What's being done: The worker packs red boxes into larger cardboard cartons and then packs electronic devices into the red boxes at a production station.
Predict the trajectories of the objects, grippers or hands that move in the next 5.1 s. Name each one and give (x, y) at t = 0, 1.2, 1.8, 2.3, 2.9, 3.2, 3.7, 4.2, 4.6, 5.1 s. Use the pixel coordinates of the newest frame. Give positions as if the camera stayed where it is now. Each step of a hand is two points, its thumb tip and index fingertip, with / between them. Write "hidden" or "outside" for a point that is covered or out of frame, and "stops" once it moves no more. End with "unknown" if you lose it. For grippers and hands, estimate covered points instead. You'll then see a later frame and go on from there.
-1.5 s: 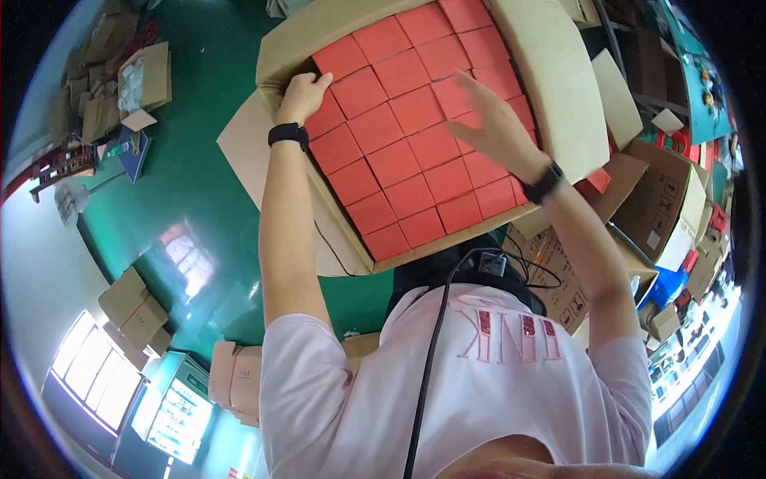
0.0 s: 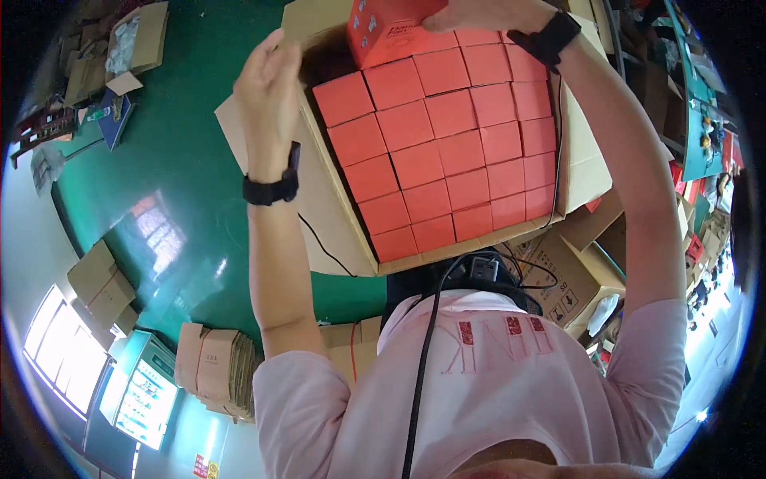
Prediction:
red handheld fan box: (393, 26) (385, 29) (351, 46) (558, 64) hidden hidden hidden hidden hidden hidden
red handheld fan box: hidden hidden hidden (581, 187) (581, 187) (580, 181) (592, 197) (560, 175) (570, 203) (561, 183)
red handheld fan box: hidden hidden hidden hidden hidden hidden (586, 208) (573, 193) (566, 192) (577, 227)
left hand: (297, 45)/(286, 33) (356, 101)/(306, 59) (376, 99)/(330, 48) (503, 89)/(476, 46) (558, 221)/(568, 188) (558, 181)/(582, 163) (568, 202)/(575, 170) (545, 177)/(532, 147) (547, 211)/(538, 180) (542, 188)/(527, 162)
right hand: (416, 20)/outside (407, 4)/outside (351, 39)/(374, 5) (576, 281)/(593, 264) (565, 312)/(570, 299) (560, 310)/(563, 296) (569, 299)/(577, 283) (558, 185)/(578, 187) (550, 190)/(570, 188) (554, 227)/(566, 231)

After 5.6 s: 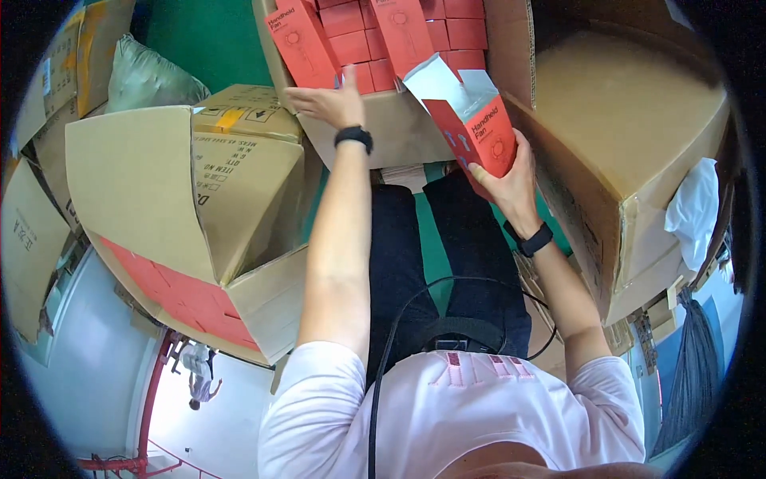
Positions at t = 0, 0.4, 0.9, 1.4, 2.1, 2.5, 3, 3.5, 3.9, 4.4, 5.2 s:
red handheld fan box: (476, 134) (478, 142) (489, 141) (490, 149) (470, 201) (526, 364) (637, 349) (635, 283) (631, 290) (658, 339) (658, 339)
red handheld fan box: (302, 43) (301, 60) (336, 109) (313, 48) (350, 55) stops
white plastic bag: (693, 213) (693, 213) (693, 213) (693, 213) (693, 213) (693, 213) (693, 213) (693, 213) (693, 213) (717, 183) (618, 395)
clear plastic tray: hidden hidden hidden hidden hidden (569, 327) (667, 323) (642, 276) stops
left hand: (350, 66)/(279, 90) (343, 82)/(292, 81) (383, 159)/(301, 134) (337, 71)/(283, 71) (350, 181)/(387, 127) (490, 335)/(526, 215) (634, 325)/(663, 235) (583, 267)/(664, 242) (581, 283)/(665, 250) (699, 329)/(697, 270) (622, 375)/(632, 368)
right hand: (471, 164)/(508, 126) (474, 173)/(511, 133) (483, 171)/(520, 133) (477, 178)/(530, 123) (359, 255)/(360, 192) (596, 418)/(638, 409) (637, 325)/(663, 262) (637, 272)/(631, 236) (668, 278)/(683, 252) (691, 211)/(705, 181) (616, 412)/(614, 372)

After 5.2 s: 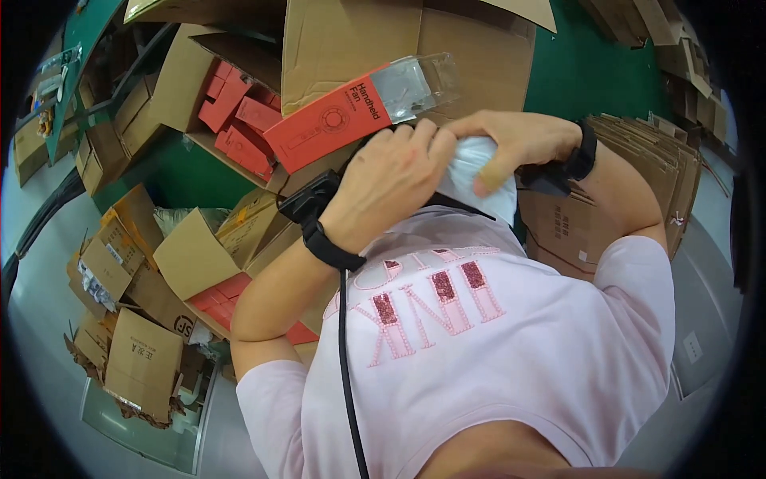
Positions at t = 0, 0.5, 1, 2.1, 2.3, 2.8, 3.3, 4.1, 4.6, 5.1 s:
red handheld fan box: (327, 123) (330, 119) (328, 119) (375, 53) (379, 49) (367, 48) (300, 100) (270, 374) (268, 375) (247, 377)
white plastic bag: (476, 174) (409, 90) (409, 80) hidden hidden hidden hidden hidden hidden hidden
clear plastic tray: (419, 85) (418, 94) (408, 87) (389, 55) hidden hidden hidden hidden hidden hidden
left hand: (432, 156)/(436, 142) (356, 134)/(351, 74) (357, 135)/(351, 77) (412, 81)/(347, 26) (413, 76)/(348, 28) (410, 70)/(333, 38) (372, 94)/(269, 83) (275, 366)/(262, 366) (260, 381)/(251, 364) (254, 364)/(248, 342)
right hand: (483, 189)/(444, 161) (436, 108)/(402, 78) (410, 80)/(416, 43) (429, 67)/outside (382, 63)/outside (374, 72)/(348, 39) (330, 106)/(284, 78) (271, 367)/(230, 380) (240, 394)/(228, 372) (238, 384)/(223, 364)

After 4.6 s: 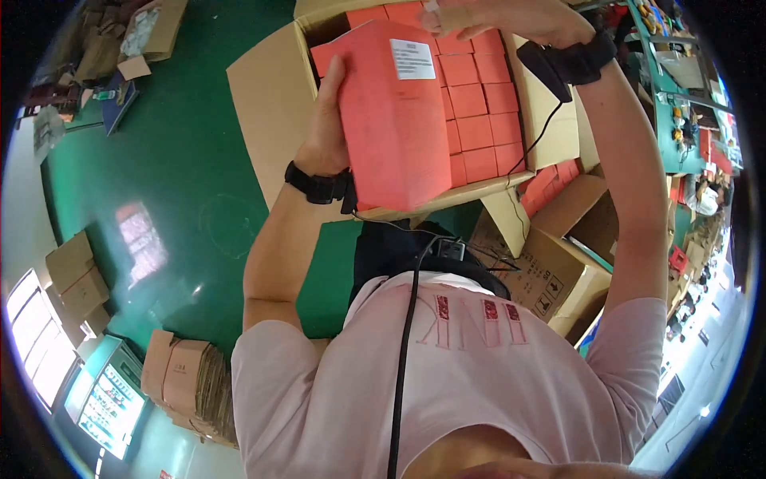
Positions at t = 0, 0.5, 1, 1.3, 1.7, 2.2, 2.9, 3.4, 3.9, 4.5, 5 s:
large cardboard carton of red boxes: (461, 108) (461, 108) (461, 108) (461, 108) (461, 108) (414, 110) (462, 156) (422, 125) (442, 110) (409, 97) (430, 103)
red handheld fan box: (393, 116) (402, 48) (352, 7) (323, 16) (325, 36) (325, 36) (325, 36) (325, 36) hidden hidden hidden
left hand: (342, 58)/(385, 55) (357, 47)/(371, 42) (416, 87)/(358, 66) (417, 92)/(355, 70) (368, 194)/(390, 175) (337, 278)/(338, 270) (306, 254)/(308, 239) (287, 217)/(286, 205) (322, 225)/(319, 189) (346, 158)/(300, 155) (367, 152)/(351, 146)
right hand: (416, 10)/outside (393, 1)/outside outside (314, 25)/outside (543, 111)/(563, 99) (504, 191)/(503, 174) (548, 163)/(528, 133) (561, 167)/(542, 164) (584, 150)/(564, 134) (525, 16)/(505, 10) outside

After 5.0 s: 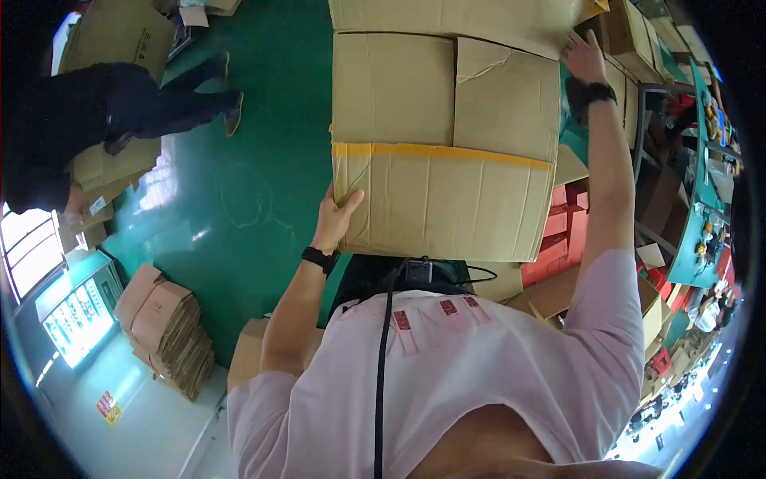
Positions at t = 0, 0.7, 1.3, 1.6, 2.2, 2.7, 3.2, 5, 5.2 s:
large cardboard carton of red boxes: (443, 150) (407, 127) (421, 91) (421, 91) (421, 91) (421, 91) (421, 91) hidden hidden
left hand: (361, 190)/(350, 177) (342, 172)/(333, 121) (353, 150)/(342, 89) (404, 334)/(428, 316) (436, 396)/(448, 389) (444, 427)/(452, 424) (456, 434)/(461, 429) (606, 346)/(604, 341) (636, 341)/(636, 335)
right hand: (578, 37)/(560, 29) (462, 157)/(487, 119) (416, 346)/(439, 333) (414, 431)/(426, 426) outside outside outside (604, 373)/(604, 371) (586, 386)/(584, 389)

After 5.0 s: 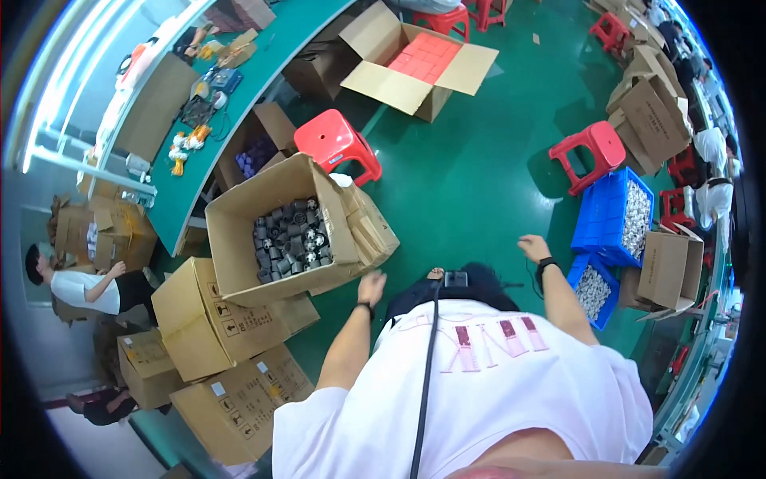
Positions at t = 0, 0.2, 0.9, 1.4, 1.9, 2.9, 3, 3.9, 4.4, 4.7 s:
thin metal tool: hidden hidden (273, 29) (269, 41) outside hidden hidden hidden hidden hidden
left hand: (383, 276)/(380, 275) (413, 183)/(407, 179) (321, 104)/(317, 107) (274, 63)/(265, 63) (280, 12)/(283, 11) (306, 49)/(309, 52) (307, 55)/(309, 58) (372, 71)/(372, 75) (384, 70)/(386, 90) (392, 67)/(390, 82)
right hand: (517, 244)/(519, 240) (564, 267)/(567, 275) (431, 55)/(429, 59) (439, 58)/(443, 63) outside outside outside (666, 169)/(670, 183) (444, 30)/(460, 30) (420, 37)/(429, 42)

